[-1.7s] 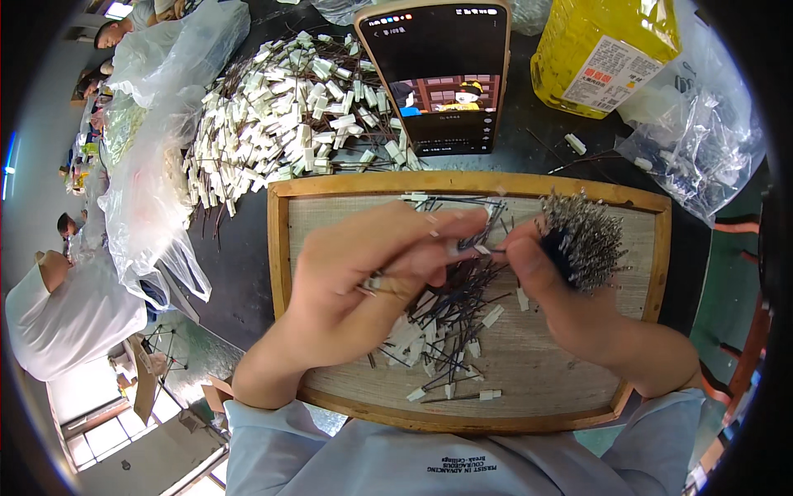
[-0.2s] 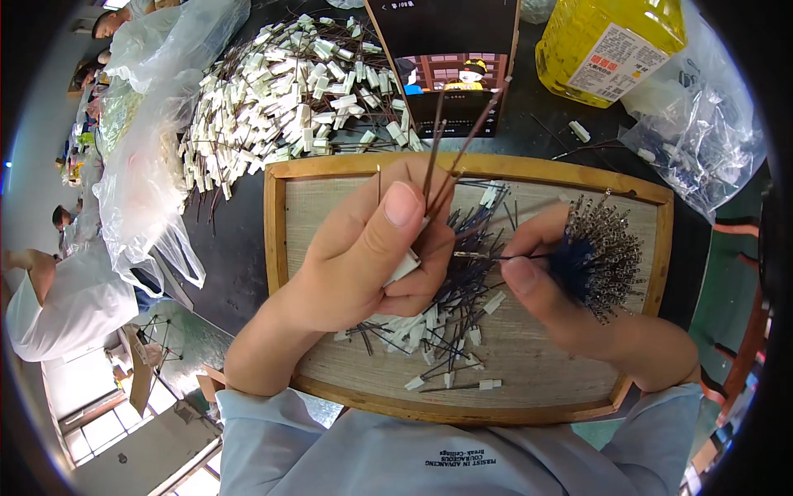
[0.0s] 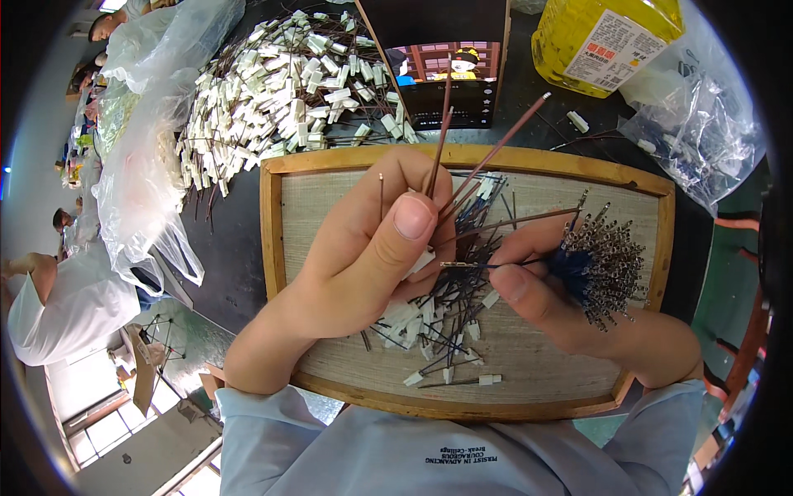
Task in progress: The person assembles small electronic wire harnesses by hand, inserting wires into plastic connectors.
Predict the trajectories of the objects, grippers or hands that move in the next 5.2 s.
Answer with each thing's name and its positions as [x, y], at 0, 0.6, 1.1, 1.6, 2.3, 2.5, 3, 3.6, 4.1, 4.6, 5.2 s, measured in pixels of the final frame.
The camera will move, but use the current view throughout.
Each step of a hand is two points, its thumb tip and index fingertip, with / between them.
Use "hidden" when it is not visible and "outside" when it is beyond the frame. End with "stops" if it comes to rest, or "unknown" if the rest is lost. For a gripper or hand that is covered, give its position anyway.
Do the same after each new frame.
bundle of blue wires with metal terminals: [595, 265] [570, 251] [547, 234] [560, 225] [587, 246] [557, 226] [577, 240] [606, 263] [574, 249] [594, 225] [562, 239]
handful of white connectors with brown wires: [421, 223] [428, 254] [447, 281] [408, 237] [345, 146] [365, 159] [414, 205] [398, 228] [418, 266] [403, 228] [331, 208]
white connector with wires: [421, 262] [436, 260] [454, 286] [414, 243] [382, 271] hidden hidden hidden hidden hidden hidden
white connector with wires: hidden hidden hidden hidden hidden hidden [428, 214] [459, 244] [477, 272] hidden hidden
left hand: [411, 184]/[438, 216] [477, 312]/[433, 232] [479, 322]/[456, 268] [450, 267]/[422, 226] [340, 144]/[351, 138] [344, 135]/[368, 144] [399, 186]/[427, 186] [441, 254]/[427, 212] [459, 279]/[446, 258] [424, 220]/[439, 180] [315, 143]/[329, 183]
right hand: [494, 284]/[500, 266] [482, 286]/[481, 273] [481, 297]/[469, 274] [493, 246]/[486, 256] [489, 275]/[492, 250] [494, 254]/[493, 238] [506, 244]/[508, 229] [509, 273]/[518, 250] [489, 290]/[475, 276] [511, 227]/[514, 237] [486, 273]/[492, 265]

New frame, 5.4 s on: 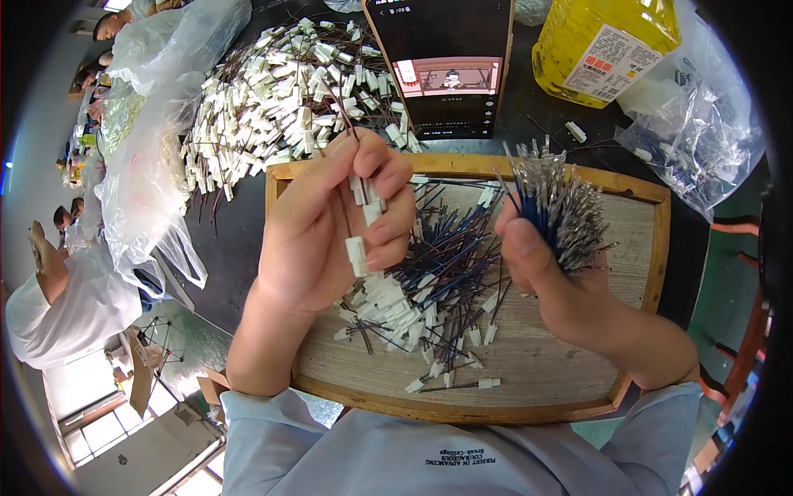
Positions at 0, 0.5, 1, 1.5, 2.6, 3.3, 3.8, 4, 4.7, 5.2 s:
bundle of blue wires with metal terminals: [555, 213] [569, 232] [584, 258] [577, 280] [564, 235] [581, 259] [540, 294] [548, 277] [564, 248] [571, 237]
handful of white connectors with brown wires: [364, 208] [401, 209] [413, 242] [430, 240] [359, 182] [428, 251] [382, 228] [362, 219] [296, 188] [362, 206]
white connector with wires: [357, 255] [401, 224] [419, 265] [448, 273] [409, 260] hidden hidden hidden hidden hidden
left hand: [348, 139]/[364, 167] [374, 151]/[434, 167] [415, 208]/[448, 214] [448, 249]/[459, 228] [383, 182]/[405, 146] [433, 253]/[480, 200] [426, 287]/[477, 219] [425, 278]/[467, 207] [290, 129]/[332, 159] [369, 207]/[407, 135]
right hand: [510, 236]/[496, 235] [512, 237]/[506, 241] [491, 275]/[500, 261] [488, 290]/[499, 275] [501, 256]/[510, 243] [498, 263]/[506, 253] [491, 293]/[491, 265] [491, 267]/[501, 258] [486, 270]/[499, 270] [511, 242]/[515, 222]

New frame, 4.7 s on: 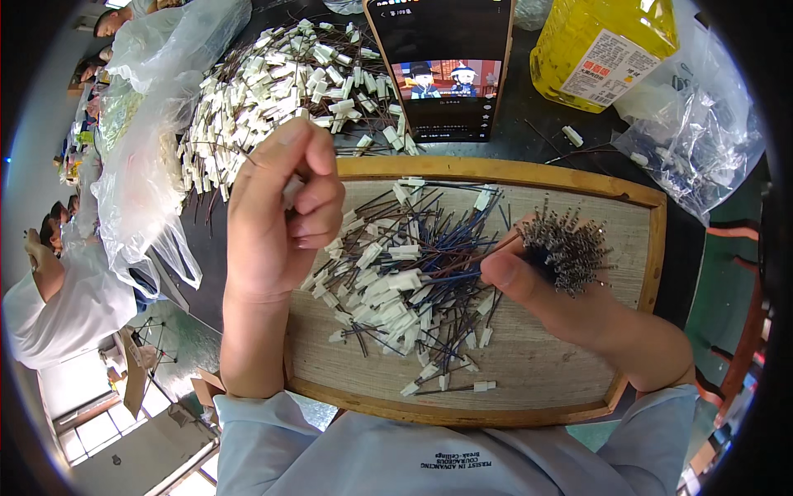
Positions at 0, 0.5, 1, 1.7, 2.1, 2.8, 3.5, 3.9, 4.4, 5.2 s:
bundle of blue wires with metal terminals: [560, 250] [566, 239] [576, 262] [578, 289] [581, 282] [585, 281] [583, 290] [577, 294] [585, 261] [589, 247]
handful of white connectors with brown wires: [292, 188] [358, 207] [401, 263] [429, 287] [427, 287] [428, 292] [428, 292] [439, 298] [416, 270] hidden
white connector with wires: hidden hidden hidden [435, 288] [431, 287] [431, 292] [431, 292] [449, 298] [453, 262] [398, 246]
left hand: [287, 129]/[329, 160] [365, 209]/[404, 136] [414, 239]/[445, 150] [425, 276]/[441, 138] [422, 278]/[440, 137] [424, 286]/[443, 139] [423, 284]/[445, 139] [440, 287]/[454, 148] [465, 290]/[456, 242] [380, 206]/[369, 202]
right hand: [482, 272]/[495, 272] [506, 245]/[511, 225] [488, 277]/[490, 252] [482, 296]/[488, 277] [484, 298]/[487, 279] [484, 297]/[486, 276] [484, 307]/[497, 260] [479, 304]/[483, 279] [497, 278]/[495, 259] [492, 259]/[499, 252]

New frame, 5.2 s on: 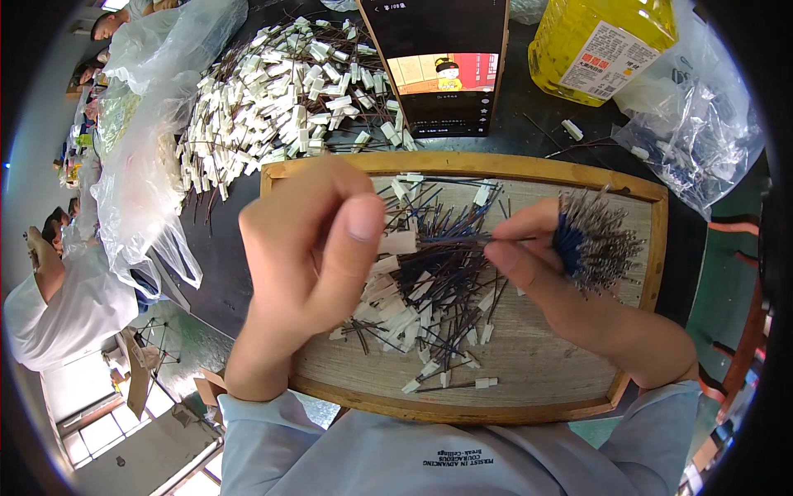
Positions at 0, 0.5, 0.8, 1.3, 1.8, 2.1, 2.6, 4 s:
bundle of blue wires with metal terminals: [591, 242] [555, 271] [607, 187] [581, 234] [587, 241] [585, 245] [580, 239] [604, 222]
white connector with wires: hidden hidden hidden [433, 193] [449, 215] [464, 236] [467, 243] hidden
left hand: [376, 202]/[366, 199] [439, 262]/[455, 240] [413, 221]/[448, 178] [405, 206]/[428, 164] [421, 225]/[443, 189] [438, 244]/[461, 218] [433, 251]/[462, 226] [440, 340]/[460, 282]
right hand: [491, 255]/[499, 247] [479, 283]/[493, 258] [545, 192]/[534, 198] [510, 236]/[508, 222] [499, 245]/[499, 236] [497, 253]/[494, 239] [497, 261]/[494, 241] [620, 170]/[578, 227]

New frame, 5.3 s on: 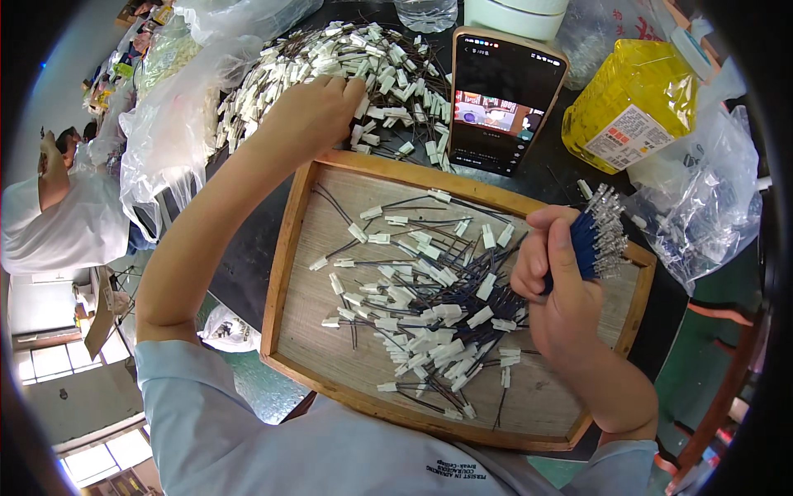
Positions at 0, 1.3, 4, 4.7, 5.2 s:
bundle of blue wires with metal terminals: [590, 242] [572, 229] hidden hidden hidden
handful of white connectors with brown wires: hidden [237, 128] [253, 168] [239, 175] [237, 183]
left hand: [338, 116]/[349, 91] [253, 89]/[254, 104] [264, 179]/[256, 181] [253, 187]/[240, 190] [227, 160]/[241, 163]
right hand: [570, 220]/[536, 223] [547, 220]/[520, 241] unknown

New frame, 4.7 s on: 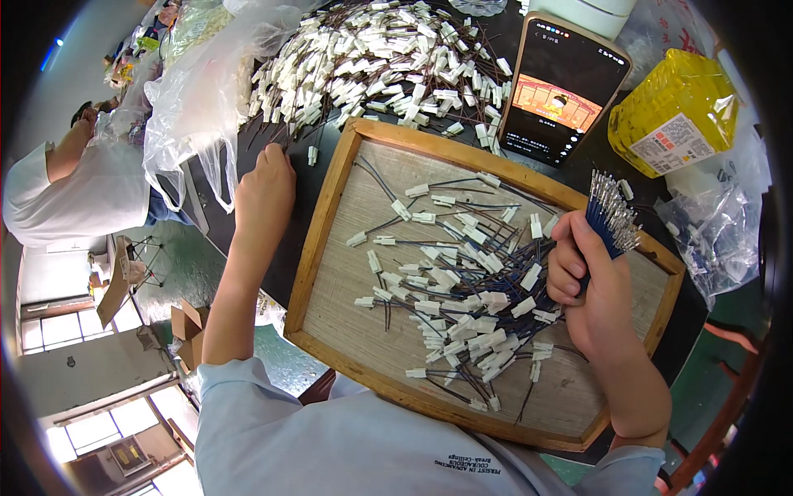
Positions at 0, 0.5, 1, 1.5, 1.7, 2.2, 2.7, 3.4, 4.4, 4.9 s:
handful of white connectors with brown wires: [275, 144] [275, 150] [296, 131] [273, 108] [300, 101] [288, 87] [348, 94] [317, 93] [327, 96] [331, 116]
left hand: [289, 156]/[275, 159] [265, 127]/[280, 130] [313, 156]/[298, 160] [262, 85]/[275, 86] [297, 72]/[308, 81] [271, 42]/[290, 53] [360, 86]/[344, 77] [327, 89]/[319, 95] [329, 107]/[313, 101] [331, 124]/[323, 114]

